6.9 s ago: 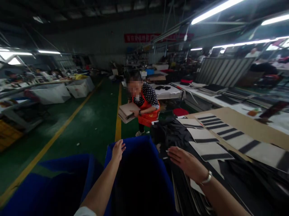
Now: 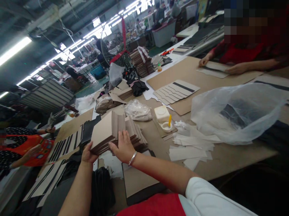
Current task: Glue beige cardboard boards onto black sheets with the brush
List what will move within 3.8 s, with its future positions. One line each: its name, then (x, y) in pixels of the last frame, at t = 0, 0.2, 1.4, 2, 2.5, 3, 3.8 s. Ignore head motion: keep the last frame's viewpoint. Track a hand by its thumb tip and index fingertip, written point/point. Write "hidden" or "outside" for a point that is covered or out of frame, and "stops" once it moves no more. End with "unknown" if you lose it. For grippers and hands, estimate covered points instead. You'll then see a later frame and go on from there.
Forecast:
stack of beige cardboard boards: (107, 132) (104, 132) (111, 127) (107, 129) (107, 129) (106, 128) (70, 130)
right hand: (109, 144)/(119, 132) (98, 152)/(107, 135) (129, 119)/(128, 123) (123, 122)/(126, 127) (123, 122)/(126, 126) (121, 118)/(123, 121) (83, 122)/(91, 117)

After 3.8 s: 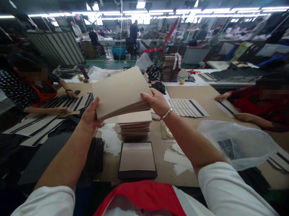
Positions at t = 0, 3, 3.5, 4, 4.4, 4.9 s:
stack of beige cardboard boards: (121, 93) (50, 160) (64, 156) stops
left hand: (100, 98)/(105, 98) (41, 172)/(38, 171) (70, 157)/(58, 147) (116, 112)/(118, 116) (126, 115)/(125, 117) (126, 114)/(125, 117)
right hand: (142, 93)/(141, 92) (147, 117)/(147, 123) (146, 116)/(148, 120) (146, 113)/(148, 118) (151, 110)/(149, 120) (149, 129)/(149, 129)

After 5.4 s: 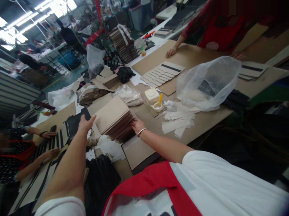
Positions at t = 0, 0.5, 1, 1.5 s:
left hand: (97, 116)/(86, 115) (107, 108)/(107, 110) stops
right hand: (134, 121)/(134, 120) (127, 123)/(130, 119) (123, 121)/(124, 118) (123, 121)/(125, 117)

